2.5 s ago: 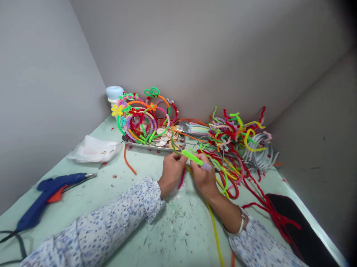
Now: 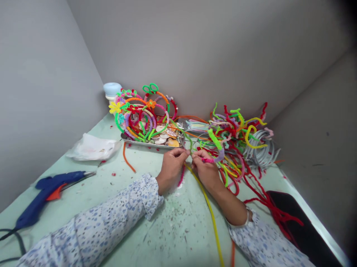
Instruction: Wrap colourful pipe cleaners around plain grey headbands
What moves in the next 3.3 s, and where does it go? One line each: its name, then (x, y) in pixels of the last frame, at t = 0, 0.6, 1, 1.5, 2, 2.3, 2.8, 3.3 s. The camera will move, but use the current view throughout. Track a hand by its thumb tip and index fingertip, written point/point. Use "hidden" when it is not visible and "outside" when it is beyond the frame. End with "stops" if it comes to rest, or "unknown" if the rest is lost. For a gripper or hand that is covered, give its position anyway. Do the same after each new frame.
right hand: (193, 155)/(193, 160) (193, 159)/(192, 159) (193, 155)/(193, 160) (190, 161)/(190, 162) (194, 156)/(193, 160) stops

